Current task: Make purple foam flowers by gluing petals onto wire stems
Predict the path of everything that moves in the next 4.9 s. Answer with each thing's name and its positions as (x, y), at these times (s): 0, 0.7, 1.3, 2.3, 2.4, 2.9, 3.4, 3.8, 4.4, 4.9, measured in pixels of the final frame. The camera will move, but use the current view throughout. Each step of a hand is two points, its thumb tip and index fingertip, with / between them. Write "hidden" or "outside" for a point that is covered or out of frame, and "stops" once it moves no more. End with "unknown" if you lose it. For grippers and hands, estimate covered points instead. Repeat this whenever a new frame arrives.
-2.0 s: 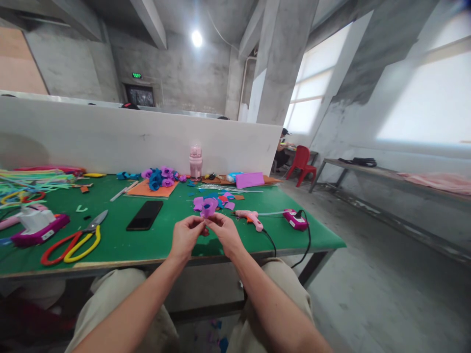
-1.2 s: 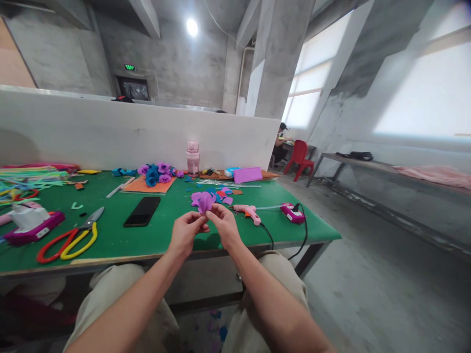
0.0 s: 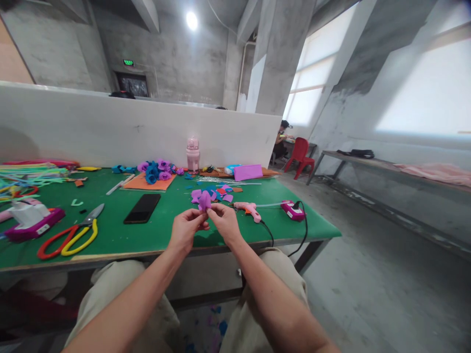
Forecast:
left hand: (209, 214)/(205, 216) (195, 204)/(197, 207) (200, 211)/(197, 212) (201, 209)/(199, 211) (201, 209)/(199, 210) (193, 204)/(195, 204) (205, 213)/(204, 210) stops

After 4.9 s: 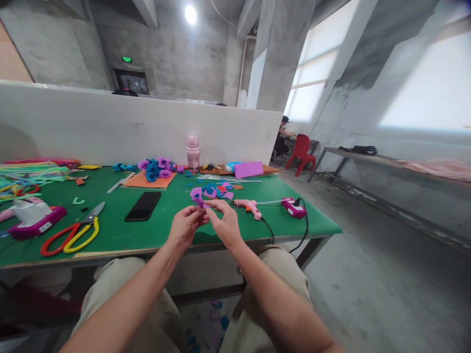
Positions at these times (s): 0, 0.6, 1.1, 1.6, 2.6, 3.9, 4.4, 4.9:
pink hot glue gun: (248, 205) (248, 205) (246, 204) (246, 198) (221, 195) stops
left hand: (206, 210)/(203, 210) (209, 212)/(208, 212) (204, 208)/(200, 207) (200, 207)/(196, 207) stops
right hand: (209, 209)/(204, 202) (211, 204)/(210, 206) (246, 194)/(246, 196) (248, 201)/(249, 204) (222, 205)/(218, 203) (221, 207)/(219, 194) stops

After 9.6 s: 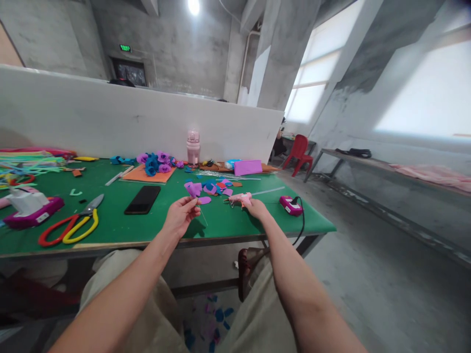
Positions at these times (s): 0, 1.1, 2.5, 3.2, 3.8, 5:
purple foam flower on wire stem: (194, 189) (198, 191) (201, 192) (200, 190) (203, 193) (212, 192)
left hand: (199, 200)/(196, 200) (205, 203)/(202, 203) (209, 207)/(204, 207) (207, 205)/(203, 205) (209, 207)/(206, 207) (213, 210)/(211, 210)

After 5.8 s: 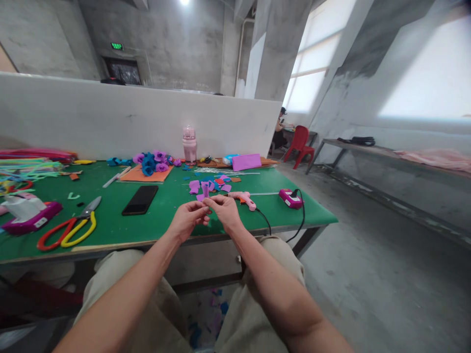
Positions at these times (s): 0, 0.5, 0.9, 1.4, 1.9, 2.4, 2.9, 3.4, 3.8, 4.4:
purple foam flower on wire stem: (205, 189) (205, 188) (202, 190) (201, 194) (203, 201) (205, 201) (201, 194) (202, 195) (194, 189) (196, 190)
right hand: (205, 199)/(203, 203) (208, 202)/(204, 206) (207, 203)/(203, 198) (201, 204)/(202, 187) (203, 207)/(200, 197) (205, 204)/(202, 201) (206, 203)/(206, 191) (208, 201)/(208, 200) (216, 195)/(213, 197) (207, 199)/(204, 202)

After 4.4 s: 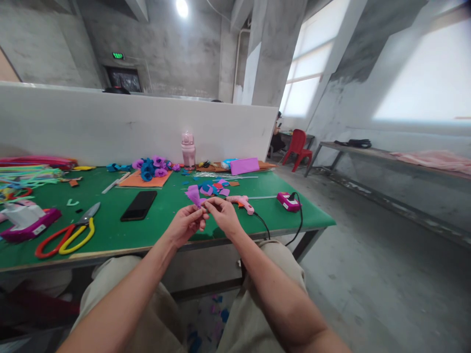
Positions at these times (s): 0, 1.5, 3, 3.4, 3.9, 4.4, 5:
purple foam flower on wire stem: (194, 195) (207, 208) (174, 187) (177, 189) (158, 188) (182, 197) (188, 196)
purple foam petal: hidden hidden hidden (202, 196) (208, 196) (202, 211) (203, 216)
left hand: (204, 211)/(204, 212) (208, 214)/(208, 212) (180, 195)/(178, 194) (182, 197)/(180, 196) (186, 197)/(184, 200) (202, 212)/(196, 214) (203, 213)/(200, 214)
right hand: (205, 204)/(202, 206) (205, 212)/(205, 209) (203, 201)/(203, 200) (204, 201)/(204, 202) (210, 195)/(211, 198) (210, 200)/(204, 206) (203, 215)/(205, 216)

